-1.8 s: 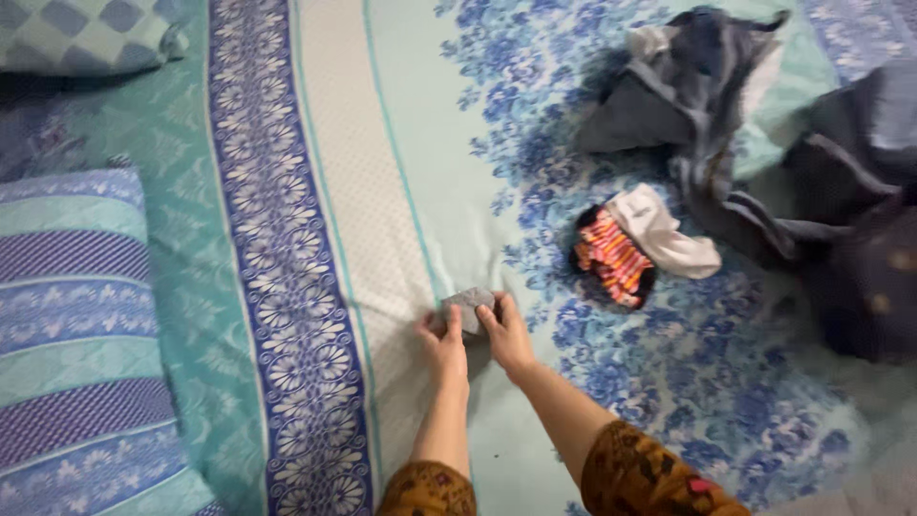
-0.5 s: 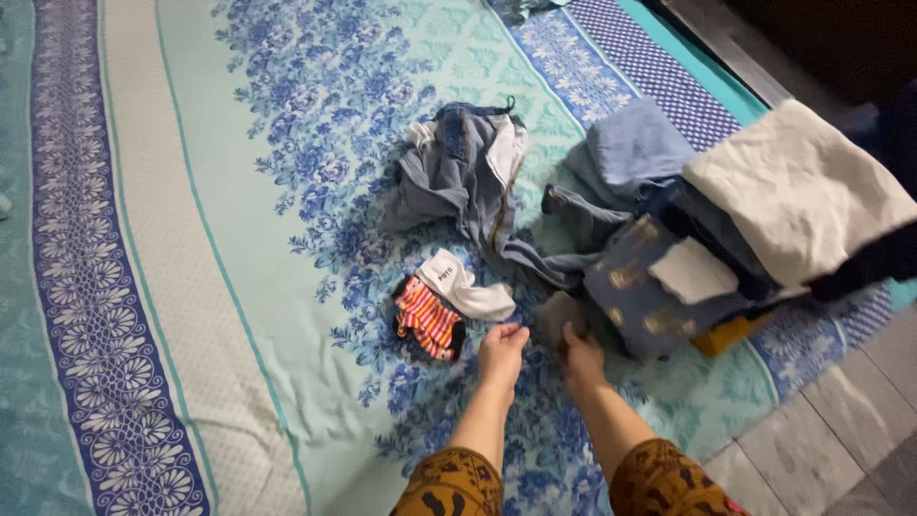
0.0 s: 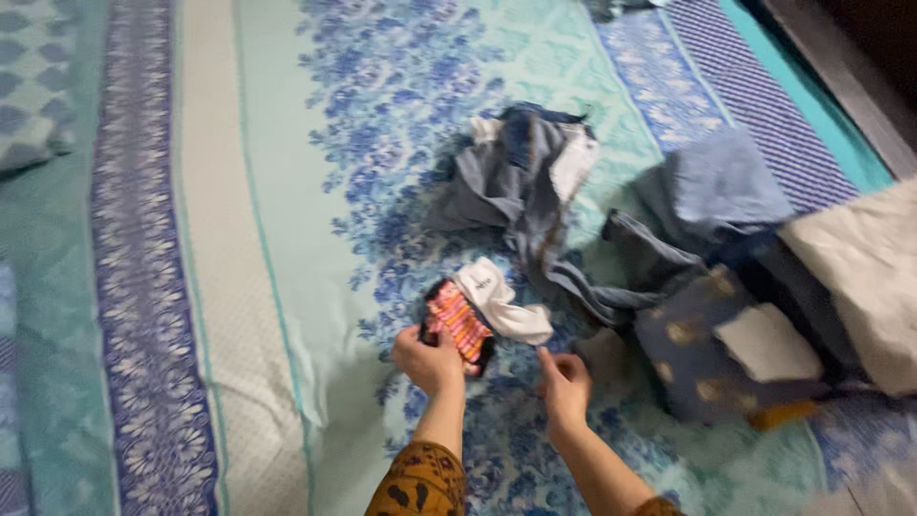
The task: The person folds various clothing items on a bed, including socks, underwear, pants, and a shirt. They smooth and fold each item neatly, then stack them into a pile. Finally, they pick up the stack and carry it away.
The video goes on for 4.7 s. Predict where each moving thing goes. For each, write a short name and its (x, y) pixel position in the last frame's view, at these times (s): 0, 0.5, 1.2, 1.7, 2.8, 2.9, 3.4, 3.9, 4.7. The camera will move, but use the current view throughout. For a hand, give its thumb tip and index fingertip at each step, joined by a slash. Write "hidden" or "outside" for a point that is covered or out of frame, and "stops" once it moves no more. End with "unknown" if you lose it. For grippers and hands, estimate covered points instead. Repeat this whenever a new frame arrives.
pair of red-orange striped socks: (457, 327) (428, 334) (278, 384) (270, 382) (258, 399) (263, 398) (262, 398) (251, 389) (256, 396)
left hand: (446, 324)/(423, 331) (409, 341)/(409, 342) (249, 398)/(246, 399) (248, 377)/(266, 398) (259, 383)/(267, 384) (259, 386)/(262, 386) (262, 391)/(268, 389) (260, 406)/(259, 403) (269, 404)/(257, 384)
right hand: (542, 353)/(546, 363) (452, 346)/(458, 347) (317, 370)/(322, 358) (294, 369)/(296, 367) (260, 402)/(269, 400) (273, 404)/(286, 400) (261, 420)/(255, 374) (280, 421)/(270, 377) (303, 388)/(326, 377)

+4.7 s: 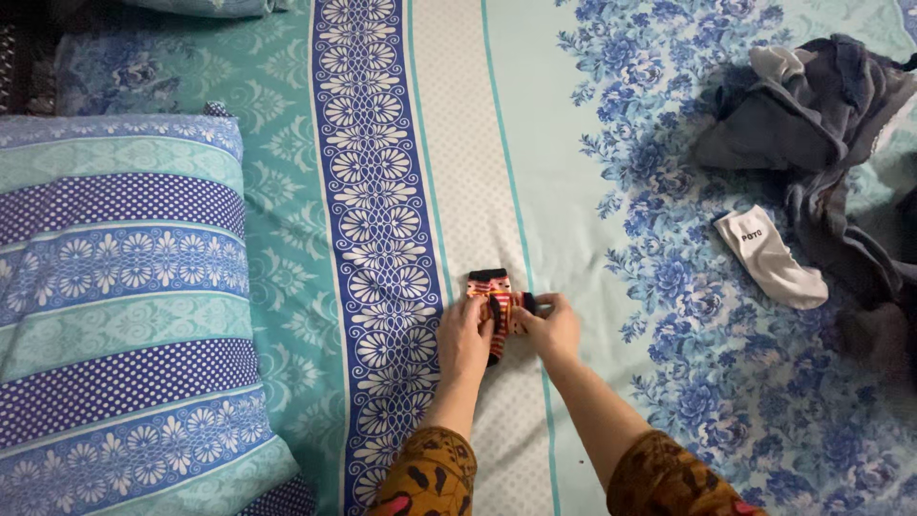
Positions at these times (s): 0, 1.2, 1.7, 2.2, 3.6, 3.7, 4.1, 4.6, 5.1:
left hand: (491, 319)/(482, 297) (488, 342)/(489, 334) (487, 313)/(479, 310) (483, 316)/(483, 302) (488, 309)/(473, 307) (480, 302)/(472, 304) (475, 320)/(468, 309) (471, 329)/(475, 319) (495, 331)/(467, 335)
right hand: (518, 310)/(538, 303) (503, 325)/(495, 307) (494, 289)/(494, 264) (501, 310)/(495, 303) (502, 332)/(489, 303) (502, 326)/(487, 303) (508, 341)/(500, 320) (506, 337)/(505, 315) (515, 347)/(512, 338)

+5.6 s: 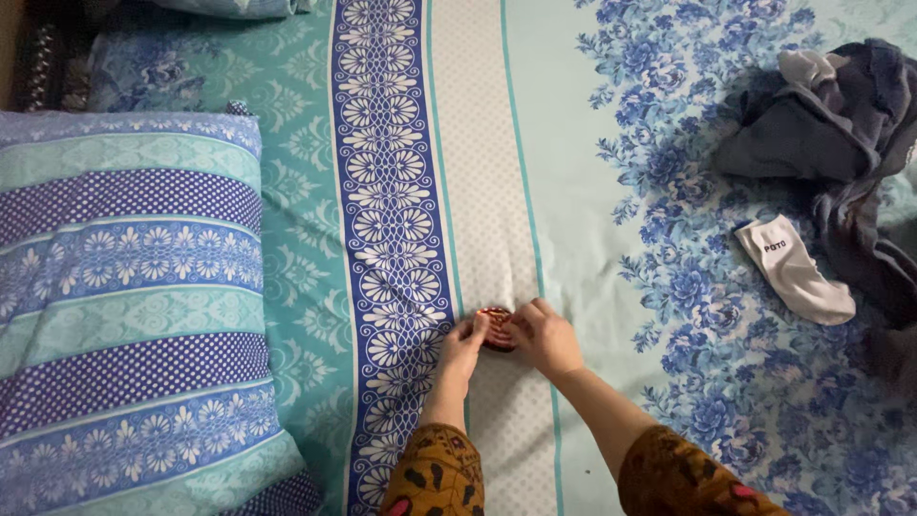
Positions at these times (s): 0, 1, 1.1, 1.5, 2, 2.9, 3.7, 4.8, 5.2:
pair of red-orange striped socks: (496, 328) (493, 323) (494, 326) (545, 335) (824, 358) outside stops
pair of white socks with black lettering: (792, 271) (792, 271) (792, 271) (792, 271) (792, 271) (732, 266) (514, 341) (490, 336) (499, 348)
left hand: (489, 317)/(490, 324) (480, 317)/(482, 328) (480, 318)/(481, 325) (508, 316)/(503, 313) (770, 342)/(761, 336) (742, 273)/(716, 263) (517, 359)/(490, 316) (483, 353)/(486, 359) (460, 345)/(458, 351)
right hand: (509, 327)/(516, 321) (493, 330)/(510, 315) (493, 329)/(508, 313) (544, 334)/(555, 321) (816, 364)/(801, 351) outside/(915, 392) (551, 369)/(550, 346) (537, 327)/(525, 311) (544, 354)/(544, 347)

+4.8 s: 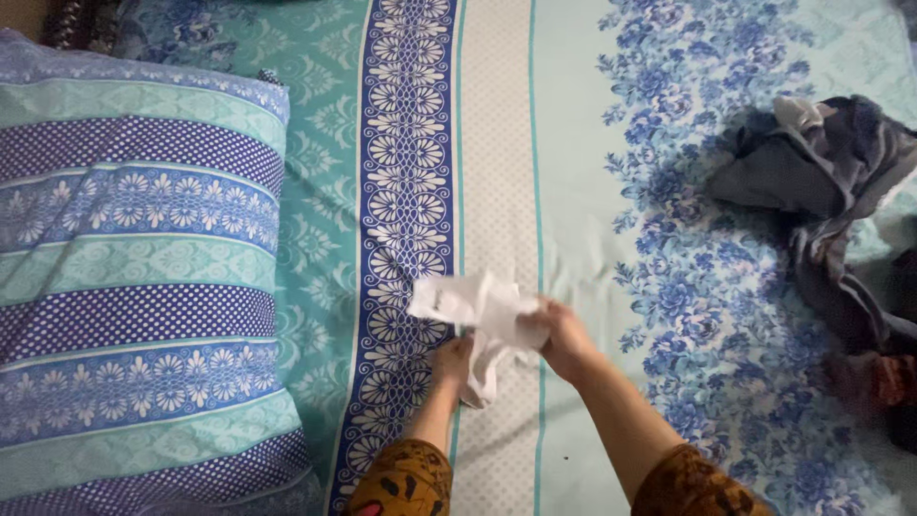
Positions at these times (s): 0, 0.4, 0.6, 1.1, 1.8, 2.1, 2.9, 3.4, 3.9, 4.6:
pair of white socks with black lettering: (481, 321) (489, 334) (491, 335) (484, 339) (491, 332) (494, 329) (487, 340) (503, 348) (485, 344) (489, 341)
left hand: (471, 339)/(473, 346) (451, 327)/(449, 334) (453, 336)/(445, 337) (447, 378)/(460, 364) (483, 331)/(479, 330) (481, 328)/(473, 329) (474, 335)/(475, 328) (497, 342)/(474, 330) (467, 341)/(459, 325) (488, 348)/(483, 340)
right hand: (529, 315)/(518, 300) (530, 344)/(531, 338) (535, 349)/(535, 341) (519, 363)/(505, 351) (501, 361)/(497, 323) (509, 328)/(519, 313) (504, 357)/(493, 343) (530, 362)/(550, 342) (493, 342)/(500, 325) (495, 341)/(504, 331)

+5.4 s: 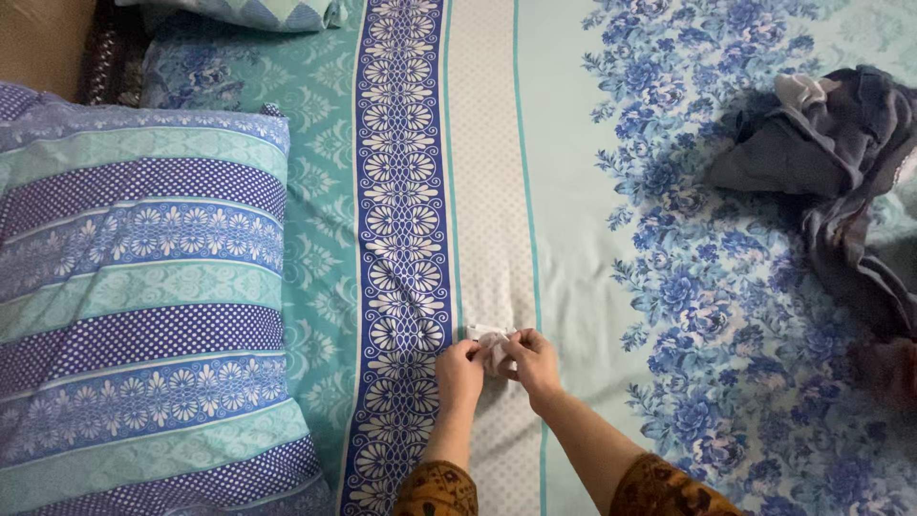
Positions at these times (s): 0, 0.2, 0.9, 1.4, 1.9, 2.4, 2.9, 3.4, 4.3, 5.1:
pair of white socks with black lettering: (494, 350) (490, 347) (492, 341) (489, 341) (485, 338) (489, 339) (491, 344) (493, 344) (549, 355) (816, 373)
left hand: (486, 350)/(480, 347) (483, 345)/(479, 345) (492, 351)/(488, 346) (487, 358)/(487, 341) (501, 358)/(490, 352) (490, 351)/(487, 351) (491, 347)/(479, 344) (501, 368)/(491, 364) (544, 362)/(530, 348) (796, 377)/(778, 361)
right hand: (509, 340)/(511, 344) (502, 345)/(504, 342) (489, 348)/(491, 342) (498, 352)/(490, 345) (500, 345)/(496, 347) (499, 345)/(498, 343) (509, 336)/(505, 343) (505, 326)/(510, 326) (557, 358)/(554, 336) (870, 438)/(868, 407)

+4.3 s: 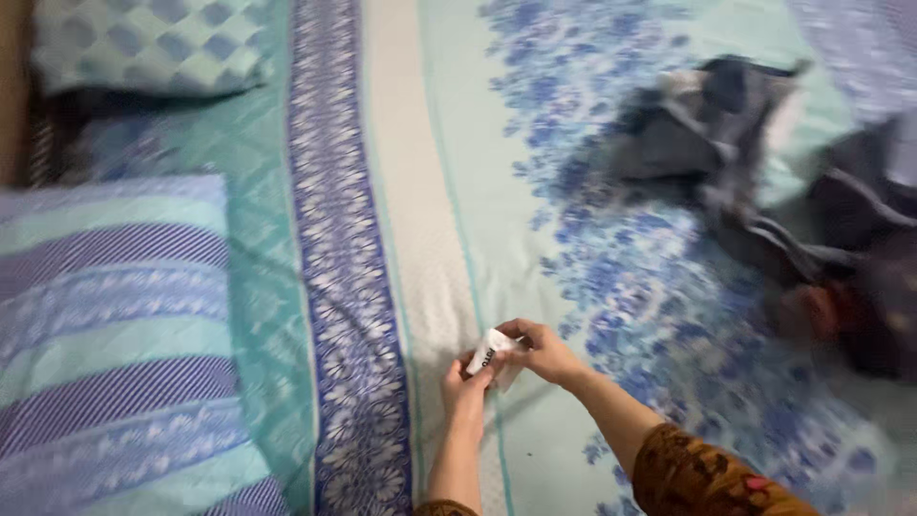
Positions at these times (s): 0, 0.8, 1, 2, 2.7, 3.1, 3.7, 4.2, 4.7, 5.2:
pair of white socks with black lettering: (494, 355) (725, 329) (735, 317) (750, 311) stops
inside-out blue jeans: (716, 140) (716, 140) (716, 140) (707, 119) (435, 278) (408, 301) (461, 298) (385, 228) (383, 230) (434, 248)
left hand: (492, 363)/(480, 352) (714, 337)/(700, 325) (714, 327)/(691, 314) (588, 328)/(582, 331) (362, 344)/(387, 333) (375, 365)/(325, 357) (344, 295)/(327, 284) (286, 289)/(253, 320) (298, 308)/(292, 308) (327, 317)/(309, 333)
right hand: (501, 357)/(498, 337) (775, 379)/(765, 351) (817, 365)/(806, 342) (689, 156)/(697, 132) (435, 315)/(421, 304) (481, 307)/(455, 290) (626, 241)/(614, 236) (423, 273)/(414, 269) (408, 342)/(392, 326) (539, 335)/(540, 338)

